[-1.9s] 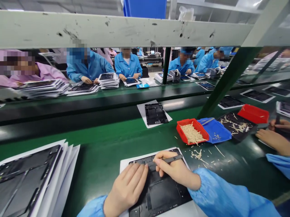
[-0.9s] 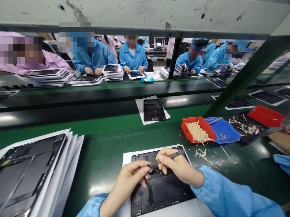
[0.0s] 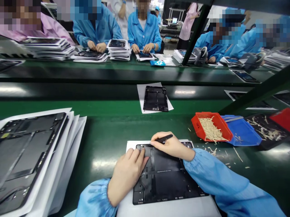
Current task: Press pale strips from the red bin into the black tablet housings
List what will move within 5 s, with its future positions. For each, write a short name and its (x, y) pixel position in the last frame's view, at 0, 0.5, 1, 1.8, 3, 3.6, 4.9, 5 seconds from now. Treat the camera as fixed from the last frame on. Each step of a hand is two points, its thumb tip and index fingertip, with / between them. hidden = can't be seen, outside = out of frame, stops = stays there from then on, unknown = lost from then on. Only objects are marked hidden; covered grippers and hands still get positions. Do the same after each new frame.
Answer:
black tweezers: (163, 139) (161, 142) (161, 143) (160, 150) (168, 142) (167, 143) (167, 146) (167, 146)
left hand: (145, 158)/(145, 149) (145, 159)/(144, 149) (145, 158)/(147, 146) (145, 157)/(147, 147) (145, 160)/(149, 149) (145, 159)/(151, 147) (147, 158)/(153, 145) (147, 157)/(153, 145)
right hand: (152, 142)/(151, 144) (151, 144)/(148, 145) (151, 144)/(148, 146) (150, 148)/(147, 149) (158, 141)/(155, 143) (159, 141)/(155, 143) (158, 143)/(155, 145) (158, 144)/(155, 145)

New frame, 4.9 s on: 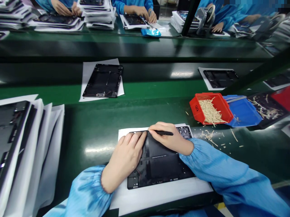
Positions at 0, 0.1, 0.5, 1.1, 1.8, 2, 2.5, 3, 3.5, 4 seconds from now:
black tweezers: (162, 133) (162, 133) (167, 128) (166, 128) (168, 131) (166, 132) (168, 132) (162, 134) (158, 135) (159, 134)
left hand: (140, 145)/(146, 132) (141, 145)/(147, 132) (141, 145)/(148, 132) (141, 145)/(149, 131) (141, 145)/(147, 132) (141, 145)/(146, 133) (141, 145)/(144, 137) (138, 139)/(140, 128) (140, 136)/(143, 132) (140, 136)/(142, 133)
right hand: (152, 131)/(148, 133) (152, 132)/(148, 133) (155, 128)/(154, 131) (156, 128)/(153, 130) (156, 129)/(154, 131) (155, 130)/(151, 132) (157, 130)/(154, 131) (151, 134)/(147, 135) (147, 134)/(143, 135) (148, 133)/(145, 135)

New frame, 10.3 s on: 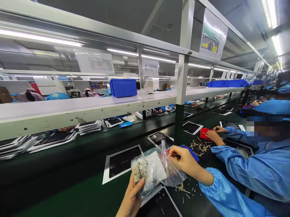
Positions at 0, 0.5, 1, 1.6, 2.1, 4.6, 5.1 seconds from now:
black tweezers: (176, 156) (167, 165) (158, 164) (166, 155) (173, 161) (204, 163) (196, 179)
large clear plastic bag of parts: (154, 171) (151, 172) (148, 170) (146, 168) (142, 163) (132, 77) (132, 77)
small clear zip bag of strips: hidden hidden hidden hidden (179, 183) (201, 184) (189, 195)
left hand: (142, 177)/(139, 164) (137, 175)/(134, 165) (142, 181)/(141, 169) (135, 172)/(132, 164) (138, 173)/(133, 165) outside (171, 200)/(169, 187)
right hand: (169, 159)/(170, 159) (162, 172)/(157, 168) (150, 169)/(152, 167) (157, 156)/(160, 157) (168, 174)/(163, 159) (192, 163)/(188, 159) (185, 177)/(180, 174)

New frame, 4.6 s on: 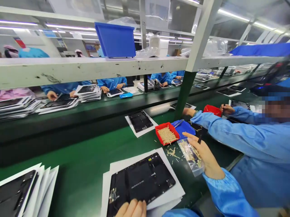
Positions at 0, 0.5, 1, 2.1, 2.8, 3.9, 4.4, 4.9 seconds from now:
black tweezers: (200, 140) (187, 152) hidden (191, 158) (192, 152) (198, 154) stops
small clear zip bag of strips: (191, 157) (177, 163) (171, 144) (177, 157) (171, 152) (171, 143) (171, 145) (170, 146)
left hand: (137, 207)/(144, 199) (159, 164)/(160, 154) (169, 146)/(168, 145) (175, 155)/(170, 160) (172, 146)/(174, 147) (165, 134)/(165, 131) (168, 142)/(169, 143) (168, 140)/(169, 143)
right hand: (188, 138)/(184, 134) (177, 149)/(172, 145) unknown

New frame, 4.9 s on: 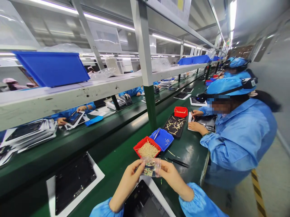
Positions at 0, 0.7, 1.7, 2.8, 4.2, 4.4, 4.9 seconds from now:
small clear zip bag of strips: (151, 168) (152, 170) (152, 179) (151, 167) (151, 168) (150, 170) (137, 161)
left hand: (147, 163)/(150, 164) (148, 165)/(149, 164) (150, 169)/(152, 166) (146, 167)/(144, 166) (146, 167)/(148, 161) (144, 164)/(146, 159) (129, 156)/(132, 153)
right hand: (155, 169)/(151, 161) (155, 171)/(152, 165) (152, 181)/(151, 181) (153, 171)/(150, 171) (153, 170)/(153, 174) (152, 172)/(152, 176) (162, 165)/(164, 171)

